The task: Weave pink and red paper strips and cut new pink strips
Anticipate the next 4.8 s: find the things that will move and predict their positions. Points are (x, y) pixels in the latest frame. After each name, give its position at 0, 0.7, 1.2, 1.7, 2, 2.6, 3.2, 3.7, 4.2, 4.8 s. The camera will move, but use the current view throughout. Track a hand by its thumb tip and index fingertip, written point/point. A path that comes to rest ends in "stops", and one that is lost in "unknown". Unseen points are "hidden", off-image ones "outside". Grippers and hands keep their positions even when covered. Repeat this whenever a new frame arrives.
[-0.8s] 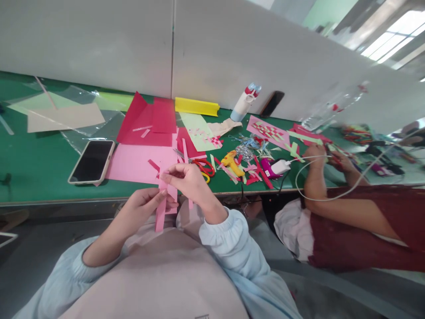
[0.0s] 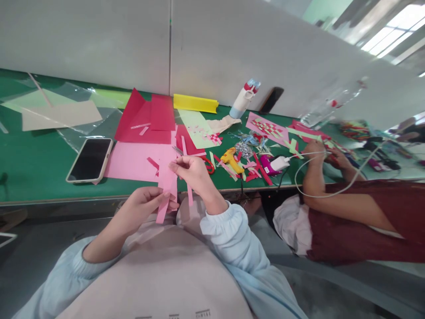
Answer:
wider pink paper strip: (166, 194) (169, 188) (175, 183) (176, 182) (176, 177) (145, 155) (144, 156) (145, 147) stops
long thin pink paper strip: (187, 171) (187, 171) (187, 171) (187, 171) (187, 171) (187, 171) (184, 167) (173, 149) (171, 147) (177, 146)
left hand: (172, 192)/(174, 199) (175, 194)/(175, 205) (174, 194)/(173, 207) (176, 195)/(171, 207) (166, 193)/(158, 207) (143, 172)/(140, 181) (140, 161)/(138, 167) (172, 154)/(177, 165) (173, 159)/(168, 168) (165, 170)/(166, 176)
right hand: (165, 164)/(170, 169) (170, 158)/(176, 163) (183, 152)/(188, 159) (186, 151)/(190, 158) (188, 152)/(190, 157) (181, 136)/(182, 145) (181, 150)/(187, 153) (174, 142)/(178, 144) (170, 144)/(167, 150) (181, 148)/(172, 144)

